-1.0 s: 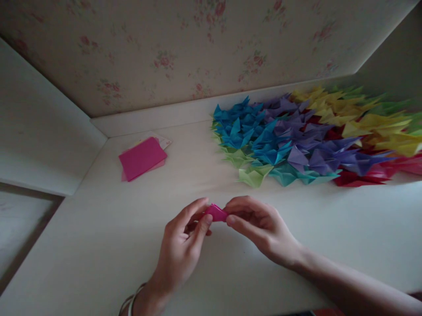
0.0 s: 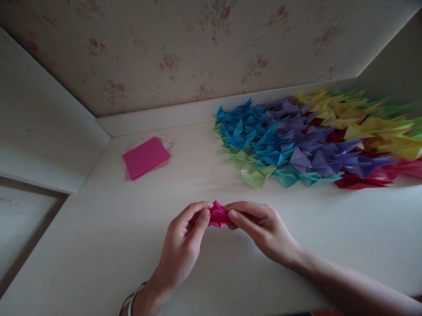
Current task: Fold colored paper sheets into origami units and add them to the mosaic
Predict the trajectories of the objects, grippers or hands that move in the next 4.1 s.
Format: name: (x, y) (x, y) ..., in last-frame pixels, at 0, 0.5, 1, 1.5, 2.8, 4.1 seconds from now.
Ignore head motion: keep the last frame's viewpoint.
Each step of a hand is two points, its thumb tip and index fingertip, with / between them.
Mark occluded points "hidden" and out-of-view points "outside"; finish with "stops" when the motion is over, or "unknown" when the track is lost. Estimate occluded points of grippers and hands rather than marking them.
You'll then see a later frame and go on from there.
pink origami boat: (218, 215) (222, 219) (222, 217) (223, 218) (222, 222) (218, 202)
left hand: (209, 212)/(215, 207) (221, 224)/(225, 214) (209, 217)/(218, 216) (209, 217)/(219, 218) (217, 225)/(222, 217) (188, 204)/(192, 204)
right hand: (229, 214)/(220, 216) (229, 214)/(222, 217) (231, 211)/(224, 211) (234, 210)/(230, 216) (228, 219)/(222, 222) (241, 201)/(237, 204)

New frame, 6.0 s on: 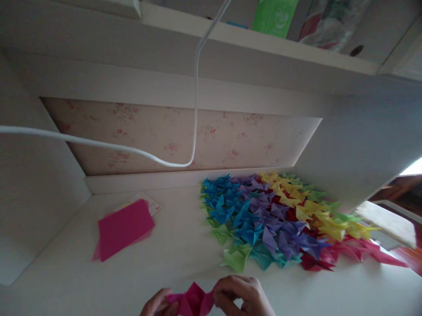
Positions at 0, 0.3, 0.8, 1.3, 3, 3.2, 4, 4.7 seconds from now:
pink origami boat: (193, 301) (193, 295) (197, 299) (199, 292) (228, 230) stops
pink paper sheet: (125, 228) (125, 228) (125, 228) (125, 228) (129, 223) (127, 224) (162, 276) (198, 301)
right hand: (213, 294)/(211, 302) (215, 284)/(211, 294) (221, 282)/(214, 290) (223, 280)/(216, 288) unknown

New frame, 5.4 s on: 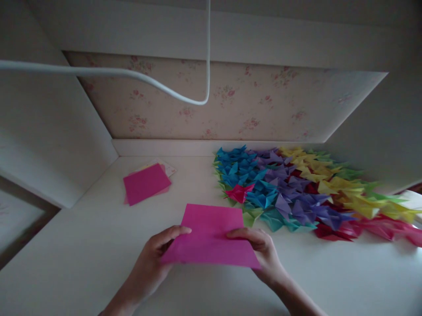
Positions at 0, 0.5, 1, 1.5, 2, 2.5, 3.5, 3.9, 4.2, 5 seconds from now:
pink paper sheet: (212, 235) (210, 232) (214, 274) (208, 279) (205, 285) (204, 293) (210, 283) (212, 277) (211, 279) (210, 283)
left hand: (189, 247)/(191, 233) (193, 241)/(190, 224) (211, 257)/(218, 244) (205, 252)/(214, 238) (202, 249)/(206, 226) (200, 247)/(204, 225) (205, 256)/(207, 231) (206, 257)/(207, 228) (205, 257)/(207, 229) (203, 257)/(210, 230)
right hand: (228, 246)/(225, 241) (232, 230)/(232, 235) (226, 234)/(225, 218) (215, 241)/(212, 232) (216, 246)/(211, 233) (214, 246)/(207, 243) (217, 240)/(213, 237) (220, 235)/(216, 233) (220, 235)/(215, 234) (216, 236)/(214, 237)

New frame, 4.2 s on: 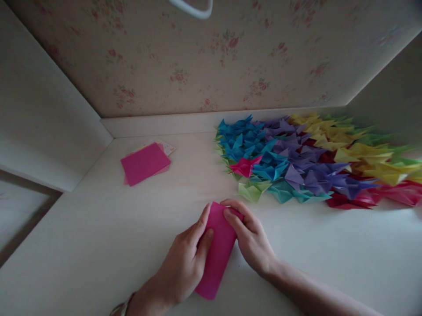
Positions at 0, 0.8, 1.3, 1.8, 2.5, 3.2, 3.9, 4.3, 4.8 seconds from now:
pink paper sheet: (218, 250) (216, 254) (218, 245) (212, 239) (212, 236) (217, 229) stops
left hand: (210, 230)/(211, 204) (208, 231)/(214, 205) (212, 233)/(215, 208) (203, 224)/(203, 202) (201, 223)/(203, 202) (204, 225)/(209, 204) (201, 224)/(207, 203) (200, 225)/(207, 204) (201, 228)/(209, 205)
right hand: (225, 210)/(219, 208) (221, 211)/(218, 211) (224, 206)/(221, 208) (224, 204)/(222, 205) (225, 201)/(219, 215) (236, 192)/(229, 209) (231, 196)/(224, 207) (230, 198)/(224, 211) (223, 205)/(218, 218)

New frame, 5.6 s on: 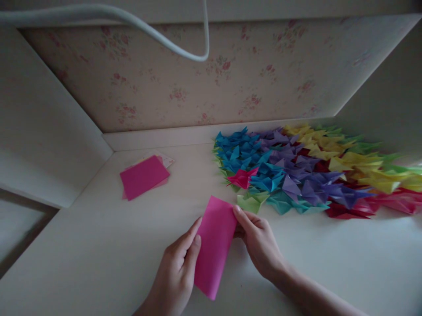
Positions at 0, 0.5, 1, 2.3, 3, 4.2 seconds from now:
pink paper sheet: (215, 247) (213, 239) (213, 239) (210, 234) (212, 231) (220, 243)
left hand: (200, 238)/(205, 218) (197, 239)/(203, 217) (195, 241)/(201, 217) (189, 239)/(194, 215) (196, 236)/(197, 214) (202, 244)/(207, 220)
right hand: (233, 207)/(223, 224) (223, 218)/(216, 233) (217, 228)/(214, 242) (203, 270)/(207, 289) (203, 277)/(205, 289) (243, 199)/(242, 210)

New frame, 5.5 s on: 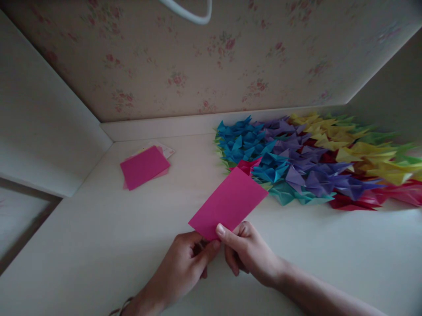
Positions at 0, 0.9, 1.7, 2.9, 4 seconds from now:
pink paper sheet: (228, 205) (219, 205) (211, 240) (211, 232) (202, 249)
left hand: (219, 242)/(216, 259) (208, 229)/(207, 250) (198, 230)/(200, 212) (205, 231)/(204, 228) (197, 224)/(199, 222)
right hand: (217, 223)/(232, 272) (252, 190)/(248, 225) (225, 221)/(233, 186) (224, 226)/(231, 242) (215, 233)/(219, 240)

